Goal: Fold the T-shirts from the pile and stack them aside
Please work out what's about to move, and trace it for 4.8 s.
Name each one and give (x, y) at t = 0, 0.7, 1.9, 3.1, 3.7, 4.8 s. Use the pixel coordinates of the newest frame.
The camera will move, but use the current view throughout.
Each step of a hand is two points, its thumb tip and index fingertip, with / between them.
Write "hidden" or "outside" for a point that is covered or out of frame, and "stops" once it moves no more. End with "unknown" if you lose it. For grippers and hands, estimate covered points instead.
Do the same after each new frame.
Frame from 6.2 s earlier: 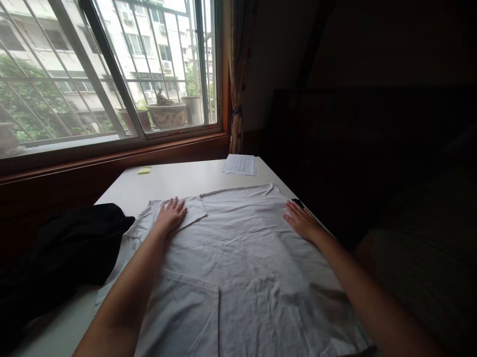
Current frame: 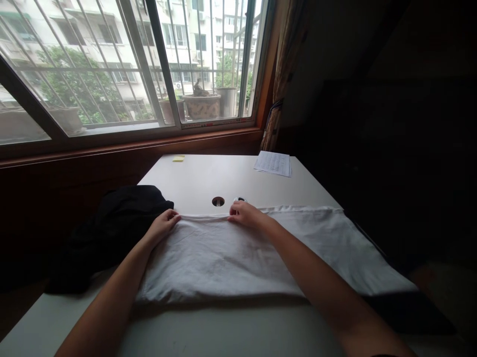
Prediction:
white T-shirt: (252, 253) (253, 253) (258, 266) (261, 288) (260, 291) (256, 287)
left hand: (182, 216)/(179, 218) (184, 215)/(185, 213) (202, 233)/(199, 227) (213, 242)/(214, 235) (234, 240)/(232, 239) (229, 234)/(231, 230)
right hand: (229, 219)/(231, 217) (254, 216)/(255, 208) (380, 274)/(392, 276) unknown

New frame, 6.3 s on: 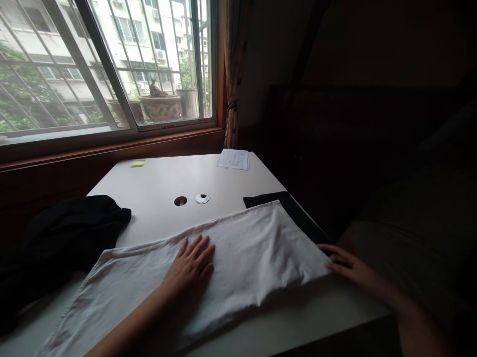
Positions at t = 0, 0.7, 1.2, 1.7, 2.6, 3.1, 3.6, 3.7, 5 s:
left hand: (211, 266)/(216, 246) (206, 268)/(213, 247) (197, 259)/(201, 239) (174, 244)/(176, 228) (169, 241)/(171, 226) (158, 238)/(161, 225) (155, 236)/(156, 224) (154, 236)/(156, 224) (167, 242)/(166, 242)
right hand: (329, 262)/(320, 248) (305, 242)/(300, 231) (270, 256)/(266, 235) (303, 252)/(301, 233) (240, 281)/(234, 254) (284, 253)/(284, 232) (247, 242)/(246, 221) (224, 249)/(222, 227) (238, 215)/(234, 215)

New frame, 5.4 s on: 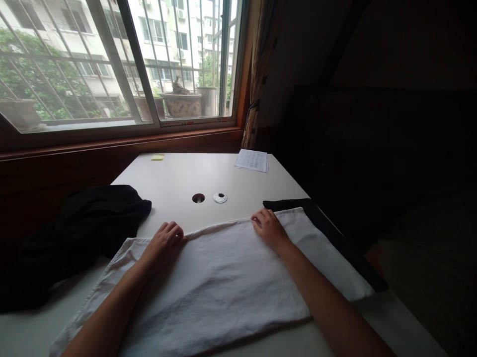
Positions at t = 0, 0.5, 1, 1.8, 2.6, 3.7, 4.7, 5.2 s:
left hand: (186, 237)/(182, 240) (183, 236)/(181, 240) (180, 237)/(179, 239) (180, 236)/(180, 238) (181, 235)/(179, 237) (146, 230)/(147, 230) (127, 243)/(129, 239) (129, 246)/(130, 243)
right hand: (255, 221)/(252, 220) (254, 221)/(252, 220) (257, 223)/(254, 221) (260, 219)/(262, 221) (268, 215)/(270, 214) (287, 210)/(291, 207) (294, 208)/(295, 208) (294, 209)/(295, 207)

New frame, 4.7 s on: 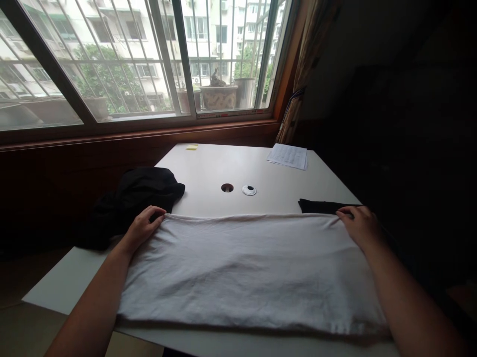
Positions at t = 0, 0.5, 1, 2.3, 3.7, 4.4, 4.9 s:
left hand: (165, 216)/(166, 213) (166, 219)/(167, 217) (163, 218)/(163, 215) (192, 221)/(191, 224) (182, 211)/(182, 211) stops
right hand: (339, 213)/(340, 213) (339, 214)/(340, 212) (339, 214)/(341, 212) (339, 213)/(339, 212) (342, 215)/(345, 214) (345, 215)/(348, 216) (345, 215)/(350, 215)

